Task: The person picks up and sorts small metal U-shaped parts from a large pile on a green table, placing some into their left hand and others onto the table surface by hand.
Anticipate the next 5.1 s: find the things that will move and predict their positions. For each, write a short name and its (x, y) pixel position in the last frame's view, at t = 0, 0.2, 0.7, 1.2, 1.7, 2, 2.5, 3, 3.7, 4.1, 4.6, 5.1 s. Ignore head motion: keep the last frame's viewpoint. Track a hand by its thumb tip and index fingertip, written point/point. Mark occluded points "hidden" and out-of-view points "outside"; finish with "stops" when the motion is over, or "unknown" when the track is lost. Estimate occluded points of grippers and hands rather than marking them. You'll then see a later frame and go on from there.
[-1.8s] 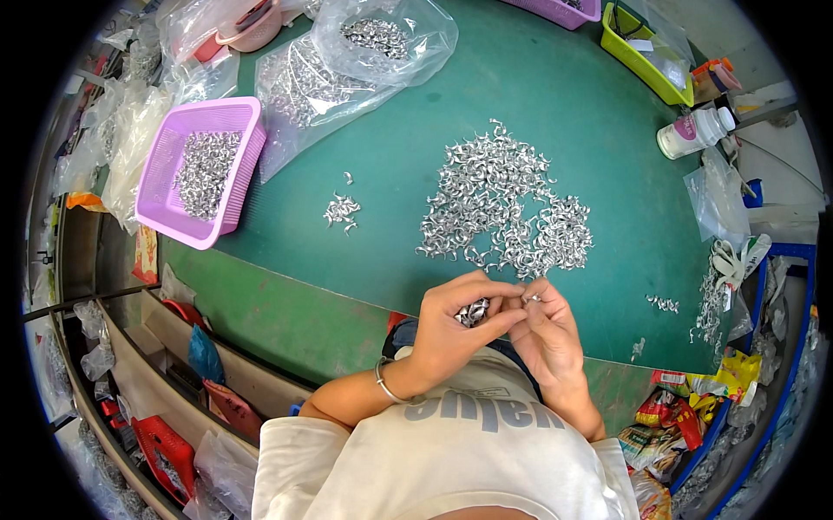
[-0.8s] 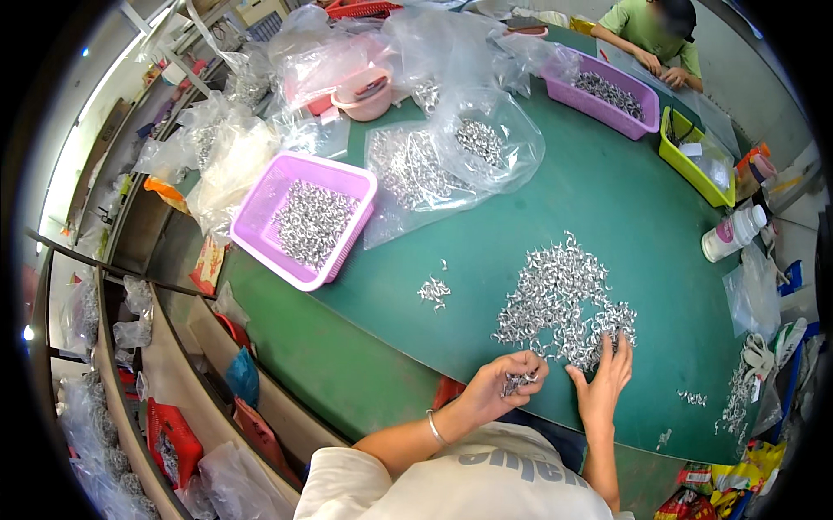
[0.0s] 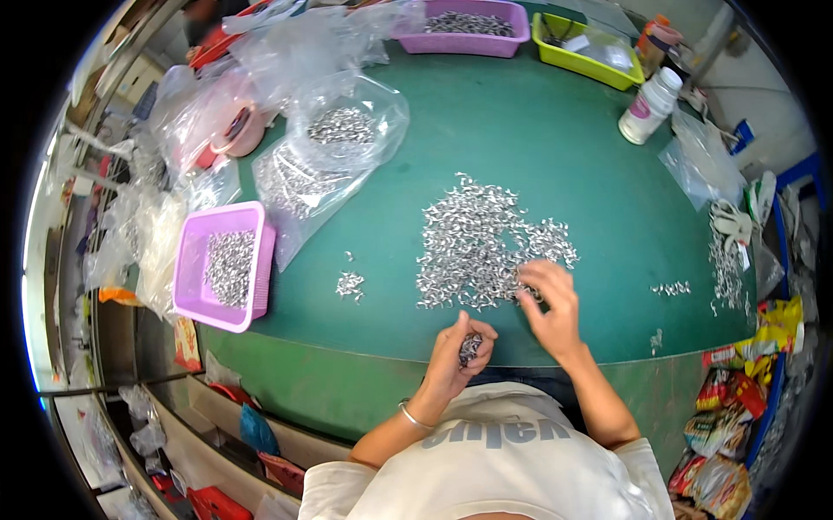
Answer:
large pile of small metal U-shaped parts: (484, 247) (482, 249) (481, 247) (476, 246) (464, 249) (477, 251) stops
handful of small metal parts: (469, 348) (490, 353) (489, 349) (504, 338) (481, 314) (480, 323) (503, 312) (515, 291) (511, 320) (516, 321) (477, 308) (351, 293)
small metal U-shaped part: hidden hidden hidden hidden hidden hidden hidden hidden (550, 304) (557, 304) (507, 288) hidden
left hand: (466, 315)/(491, 332) (496, 324)/(512, 329) (495, 323)/(510, 317) (512, 314)/(522, 304) (504, 295)/(514, 296) (499, 302)/(507, 307) (522, 301)/(521, 298) (542, 280)/(532, 266) (540, 309)/(545, 301) (546, 311)/(544, 306) (499, 292)/(507, 294) (356, 284)/(349, 279)
right hand: (522, 294)/(524, 281) (543, 245)/(561, 217) (510, 211)/(518, 182) (521, 252)/(521, 237) (515, 255)/(516, 248) (517, 251)/(519, 248) (547, 246)/(548, 241) (555, 258)/(548, 249) (554, 311)/(558, 289) (562, 305)/(562, 285) (556, 268)/(555, 255) (542, 238)/(542, 236)

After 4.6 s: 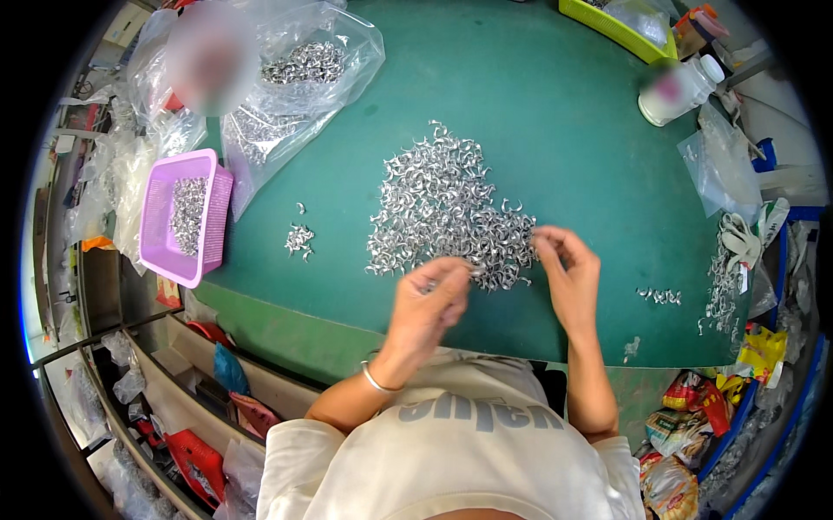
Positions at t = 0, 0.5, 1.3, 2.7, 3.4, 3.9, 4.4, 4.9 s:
handful of small metal parts: (431, 285) (305, 245) (469, 282) (472, 307) (487, 321) (484, 304) (479, 315) (378, 279)
small metal U-shaped part: hidden hidden hidden (570, 241) (557, 244) (536, 300) (535, 314) (420, 265)
left hand: (459, 270)/(469, 273) (311, 236)/(304, 231) (484, 280)/(481, 266) (514, 306)/(514, 291) (510, 286)/(514, 311) (518, 303)/(520, 298) (519, 318)/(519, 310) (411, 268)/(412, 264)
right hand: (536, 248)/(536, 233) (526, 209)/(526, 206) (526, 235)/(529, 229) (527, 307)/(539, 297) (557, 253)/(562, 238) (536, 305)/(539, 289) (539, 317)/(544, 300) (564, 268)/(564, 257)

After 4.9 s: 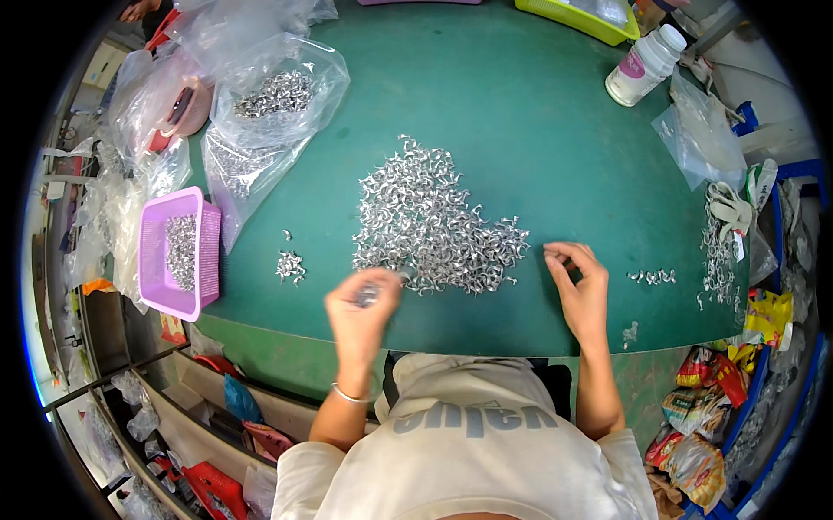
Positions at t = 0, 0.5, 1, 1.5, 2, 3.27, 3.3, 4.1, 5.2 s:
handful of small metal parts: (366, 295) (286, 290) (361, 292) (403, 303) (438, 313) (476, 267) (473, 268) (444, 329) (418, 282)
small metal U-shaped part: (402, 277) (300, 268) hidden hidden hidden hidden hidden hidden hidden
small metal U-shaped part: hidden hidden hidden hidden hidden hidden hidden (492, 318) (487, 244)
left hand: (396, 281)/(397, 277) (298, 270)/(296, 277) (380, 271)/(377, 269) (426, 286)/(424, 281) (463, 300)/(460, 293) (502, 259)/(508, 259) (498, 259)/(504, 259) (481, 325)/(486, 317) (447, 267)/(453, 259)
right hand: (548, 262)/(547, 251) (533, 260)/(535, 249) (529, 251)/(533, 238) (530, 254)/(535, 242) (521, 256)/(525, 246) (530, 262)/(530, 250) (535, 264)/(535, 251) (493, 324)/(500, 311) (501, 239)/(495, 245)

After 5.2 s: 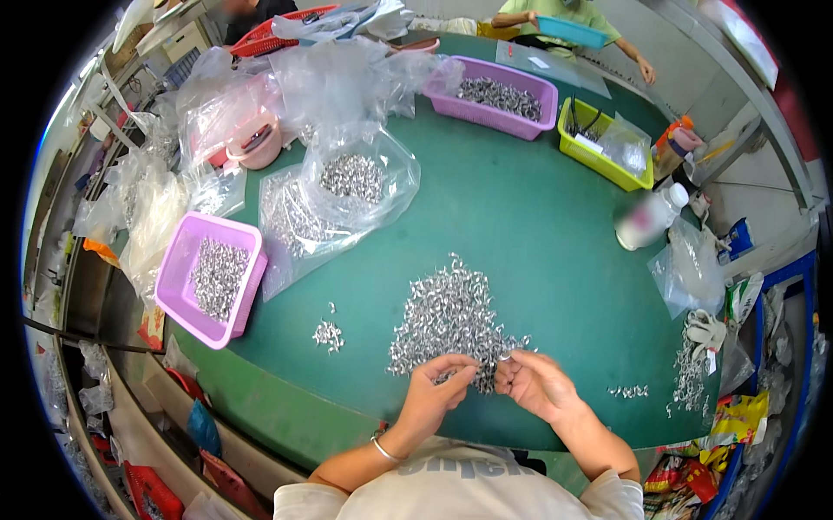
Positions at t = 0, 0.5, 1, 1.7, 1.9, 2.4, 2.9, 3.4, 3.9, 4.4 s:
handful of small metal parts: (445, 377) (434, 371) (468, 413) (471, 400) (480, 397) (477, 405) (482, 424) (476, 389) (476, 397) (330, 360)
small metal U-shaped part: (505, 356) (489, 238) hidden hidden hidden hidden hidden hidden hidden hidden
small metal U-shaped part: hidden hidden hidden (531, 360) (520, 388) (520, 400) hidden hidden hidden hidden
small metal U-shaped part: hidden hidden hidden hidden hidden hidden hidden (527, 375) (520, 397) (362, 347)
left hand: (472, 369)/(476, 364) (459, 364)/(462, 361) (486, 388)/(496, 397) (499, 396)/(503, 396) (509, 398)/(512, 384) (510, 403)/(512, 394) (493, 409)/(501, 421) (504, 386)/(509, 379) (505, 395)/(508, 387) (345, 345)/(340, 339)
right hand: (516, 353)/(511, 358) (495, 248)/(488, 239) (530, 343)/(530, 336) (533, 370)/(535, 364) (524, 392)/(527, 383) (523, 407)/(531, 390) (535, 351)/(538, 341) (526, 382)/(528, 375) (525, 399)/(529, 389) (543, 379)/(547, 369)

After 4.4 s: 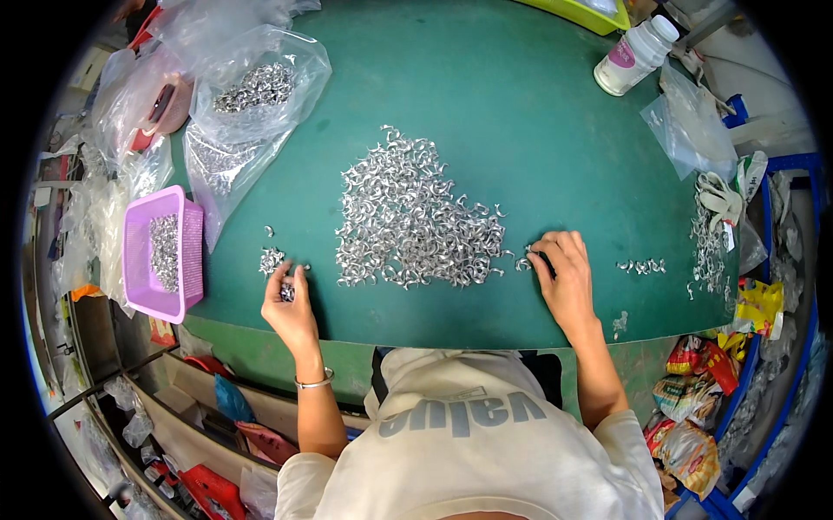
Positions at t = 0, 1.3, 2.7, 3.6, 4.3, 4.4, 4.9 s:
handful of small metal parts: (286, 290) (443, 316) (447, 329) (457, 300) (460, 312) (457, 317) (463, 330)
small metal U-shaped part: (528, 248) (497, 315) hidden hidden hidden hidden hidden
small metal U-shaped part: hidden hidden hidden (516, 281) (506, 314) (507, 311) (499, 316)
left hand: (297, 269)/(291, 264) (480, 314)/(489, 309) (468, 300)/(476, 308) (490, 298)/(493, 287) (493, 311)/(500, 316) stops
right hand: (535, 258)/(538, 246) (497, 322)/(507, 309) (542, 285)/(543, 277) (523, 285)/(524, 280) (511, 314)/(507, 312) (509, 315)/(510, 308) (519, 302)/(521, 291)

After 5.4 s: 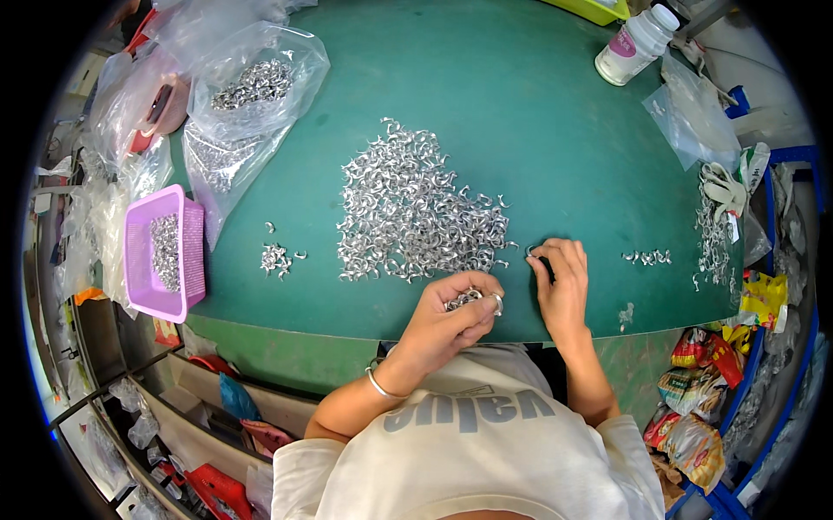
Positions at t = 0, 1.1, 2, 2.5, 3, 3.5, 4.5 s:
handful of small metal parts: (462, 300) (465, 309) (462, 312) (421, 287) (393, 266) (274, 93) hidden
small metal U-shaped part: (530, 251) (516, 310) (514, 317) (497, 216) hidden hidden hidden
left hand: (492, 302)/(497, 298) (502, 313)/(501, 309) (502, 317)/(504, 309) (451, 276)/(453, 269) (414, 252)/(424, 248) (265, 67)/(276, 69) (416, 266)/(391, 208)
right hand: (535, 259)/(541, 253) (515, 317)/(525, 297) (513, 325)/(526, 308) (500, 229)/(500, 214) (441, 119)/(433, 113) (523, 221)/(515, 215) (456, 272)/(437, 244)

